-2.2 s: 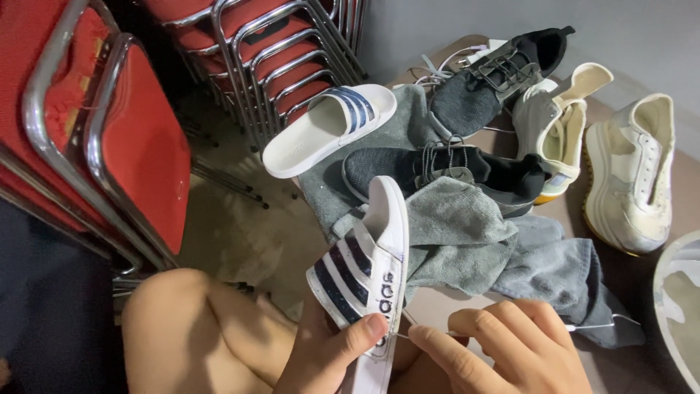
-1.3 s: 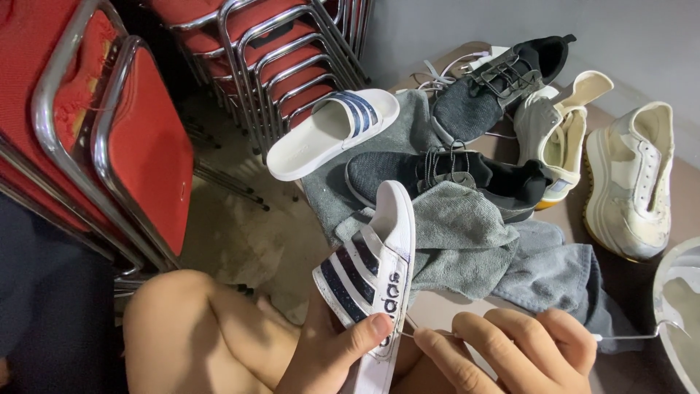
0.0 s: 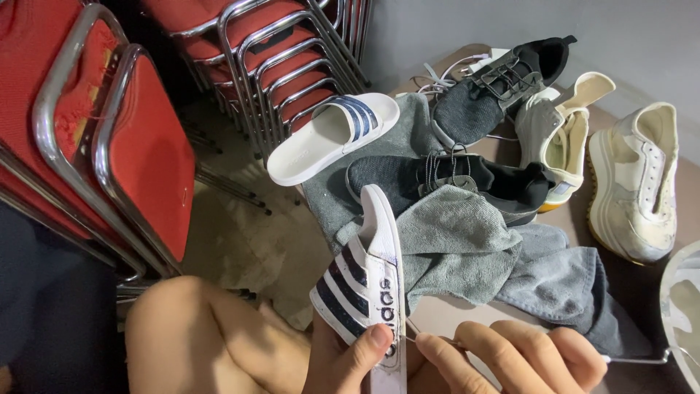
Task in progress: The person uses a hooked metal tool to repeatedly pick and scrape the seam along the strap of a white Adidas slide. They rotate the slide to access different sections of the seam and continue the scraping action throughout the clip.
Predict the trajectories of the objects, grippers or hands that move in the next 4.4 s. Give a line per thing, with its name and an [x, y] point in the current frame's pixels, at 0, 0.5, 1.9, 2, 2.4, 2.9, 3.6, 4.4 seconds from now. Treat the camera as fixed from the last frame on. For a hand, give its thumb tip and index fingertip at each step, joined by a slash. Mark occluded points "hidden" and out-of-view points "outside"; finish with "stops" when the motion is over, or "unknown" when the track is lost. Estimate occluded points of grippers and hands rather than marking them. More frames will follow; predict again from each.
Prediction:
hooked metal pick: [536, 350] [505, 340] [492, 348] [491, 347] [492, 346] [494, 349] [500, 349] [508, 341]
left hand: [383, 331]/[352, 261] [382, 342]/[375, 283] [378, 334]/[364, 279] [379, 334]/[365, 277] [380, 333]/[363, 274] [380, 334]/[360, 266] [383, 332]/[366, 267] [382, 334]/[354, 262]
right hand: [446, 329]/[425, 324] [438, 348]/[419, 342] [440, 352]/[428, 329] [441, 349]/[428, 327] [440, 353]/[427, 327] [444, 346]/[430, 329] [451, 344]/[432, 328] [443, 339]/[433, 332]

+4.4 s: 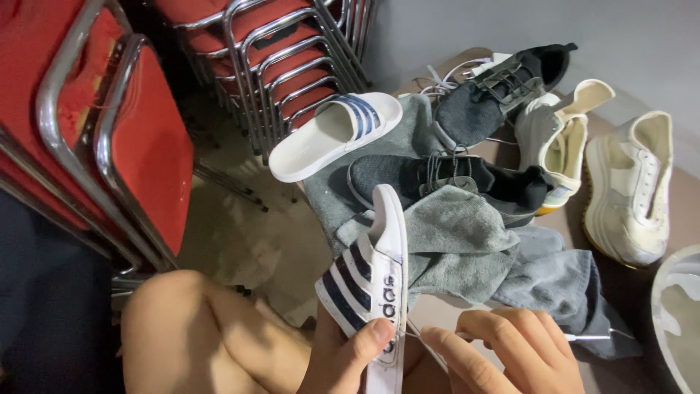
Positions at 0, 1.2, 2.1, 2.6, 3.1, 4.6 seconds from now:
white Adidas slide with dark stripes: [374, 292] [383, 293] [396, 287] [407, 291] [415, 318] [449, 291]
left hand: [386, 326]/[357, 257] [399, 336]/[361, 254] [312, 271]/[301, 238] [219, 277]/[244, 272] [235, 268]/[252, 283] [171, 296]/[154, 336]
right hand: [444, 333]/[436, 326] [472, 334]/[450, 315] outside/[437, 334] outside/[440, 331] outside/[445, 343] [460, 379]/[469, 317]

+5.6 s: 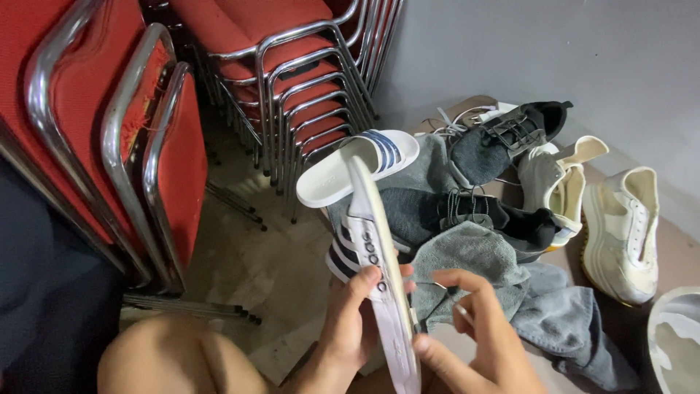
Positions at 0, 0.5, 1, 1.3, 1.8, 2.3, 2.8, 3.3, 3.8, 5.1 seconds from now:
white Adidas slide with dark stripes: [374, 271] [376, 303] [402, 313] [408, 300] [391, 299] [384, 300] [383, 301] [383, 302] [384, 301] [386, 310]
hooked metal pick: [459, 306] [477, 344] [528, 377] [528, 353] [521, 341] [498, 335] [505, 340] [506, 339] [514, 334] [521, 359]
left hand: [375, 273]/[395, 259] [376, 297]/[401, 293] [402, 312]/[431, 317] [414, 310]/[443, 321] [405, 332]/[372, 277] [398, 336]/[369, 278] [402, 339]/[366, 277] [400, 338]/[364, 279] [408, 341]/[364, 278] [418, 356]/[362, 283]
right hand: [420, 338]/[435, 280] [457, 353]/[445, 330] [509, 375]/[496, 363] [499, 346]/[492, 348] [473, 338]/[465, 344] [460, 342]/[442, 339] [457, 345]/[444, 335] [457, 339]/[444, 333] [469, 339]/[451, 328] [481, 348]/[461, 338]

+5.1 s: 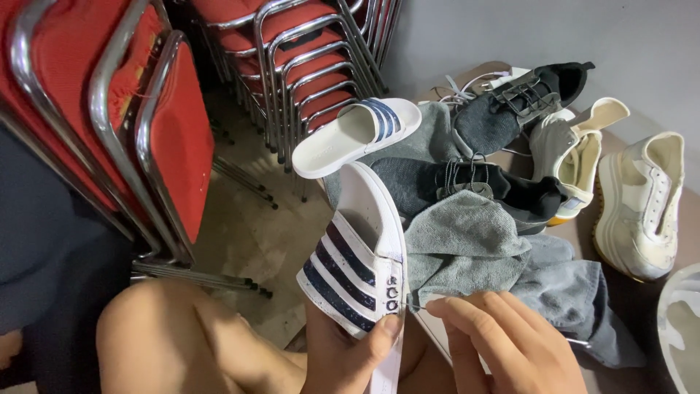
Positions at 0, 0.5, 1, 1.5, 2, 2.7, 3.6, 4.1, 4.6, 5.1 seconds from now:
white Adidas slide with dark stripes: [364, 276] [391, 288] [362, 264] [359, 261] [359, 258] [365, 264] stops
hooked metal pick: [498, 325] [523, 350] [505, 326] [473, 305] [468, 305] [477, 307] [486, 308] stops
left hand: [391, 321]/[344, 251] [422, 345]/[361, 258] [393, 312]/[333, 251] [388, 298]/[277, 255] [388, 306]/[334, 242] [377, 301]/[349, 238] [376, 302]/[346, 243] stops
right hand: [457, 314]/[436, 303] [488, 333]/[467, 328] [474, 302]/[452, 299] [449, 289]/[426, 281] [440, 293]/[425, 287] [442, 306]/[423, 301] [434, 308]/[419, 307] stops

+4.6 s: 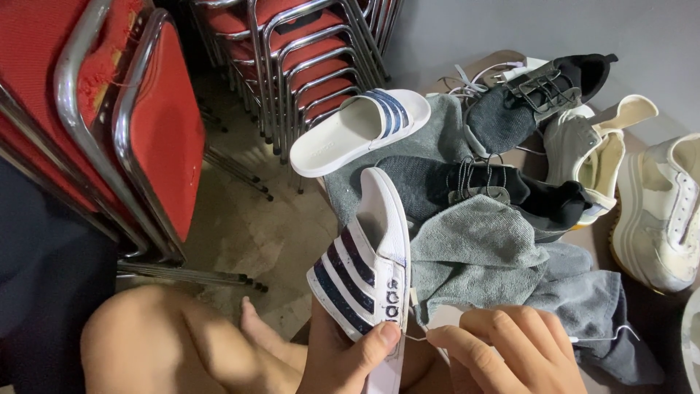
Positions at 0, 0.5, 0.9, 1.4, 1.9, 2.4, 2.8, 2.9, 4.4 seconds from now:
right hand: [446, 336]/[439, 330] [451, 335]/[440, 329] [452, 335]/[441, 328] [457, 338]/[441, 327] [446, 338]/[441, 329] [446, 343]/[438, 330] [460, 338]/[444, 326] [450, 337]/[440, 324] [448, 341]/[441, 324]

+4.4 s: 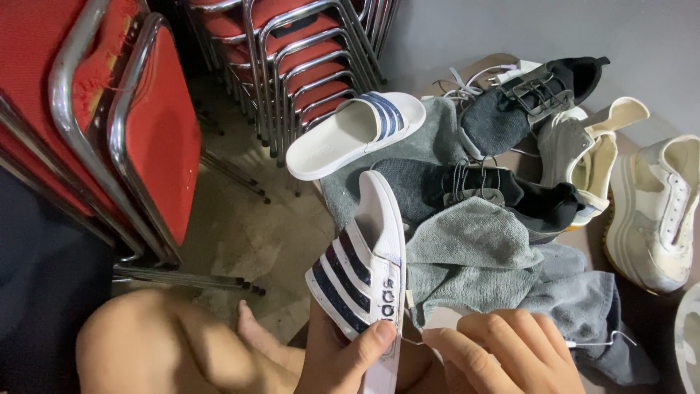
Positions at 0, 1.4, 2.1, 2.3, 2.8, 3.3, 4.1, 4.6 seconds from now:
white Adidas slide with dark stripes: [366, 283] [371, 291] [370, 301] [358, 298] [358, 284] [365, 289] stops
hooked metal pick: [514, 343] [452, 378] [455, 365] [453, 356] [460, 346] [492, 349] [509, 348] [518, 348]
left hand: [386, 326]/[351, 254] [400, 343]/[352, 272] [434, 329]/[288, 331] [400, 350]/[284, 306] [378, 330]/[337, 260] [386, 337]/[342, 263] [391, 350]/[331, 267] [393, 350]/[330, 269]
right hand: [442, 345]/[435, 327] [422, 337]/[416, 329] [433, 337]/[431, 364] [443, 339]/[445, 361] [449, 343]/[443, 341] [455, 326]/[440, 329] [455, 336]/[441, 335] [457, 331]/[444, 333]

